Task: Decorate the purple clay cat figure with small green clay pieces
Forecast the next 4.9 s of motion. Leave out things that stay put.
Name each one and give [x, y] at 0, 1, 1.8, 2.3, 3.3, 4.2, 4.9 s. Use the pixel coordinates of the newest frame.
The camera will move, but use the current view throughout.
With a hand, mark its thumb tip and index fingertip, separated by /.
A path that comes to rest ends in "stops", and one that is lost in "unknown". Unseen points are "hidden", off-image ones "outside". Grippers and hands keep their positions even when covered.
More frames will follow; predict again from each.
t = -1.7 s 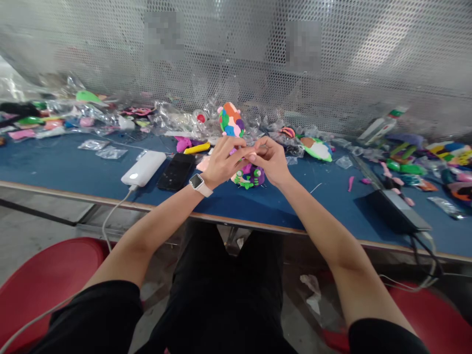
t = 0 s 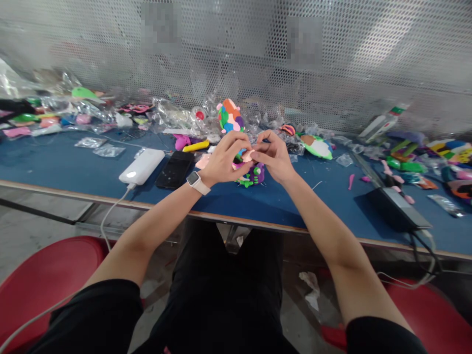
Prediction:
left hand: [253, 162]/[252, 152] [255, 162]/[257, 149] [254, 161]/[255, 151] [255, 163]/[254, 152] [252, 158]/[258, 151] [254, 162]/[262, 157] [252, 159]/[258, 154]
right hand: [251, 156]/[261, 143] [251, 158]/[259, 145] [248, 158]/[257, 147] [251, 159]/[260, 145] [249, 157]/[257, 144] [248, 161]/[250, 143] [250, 159]/[251, 145]

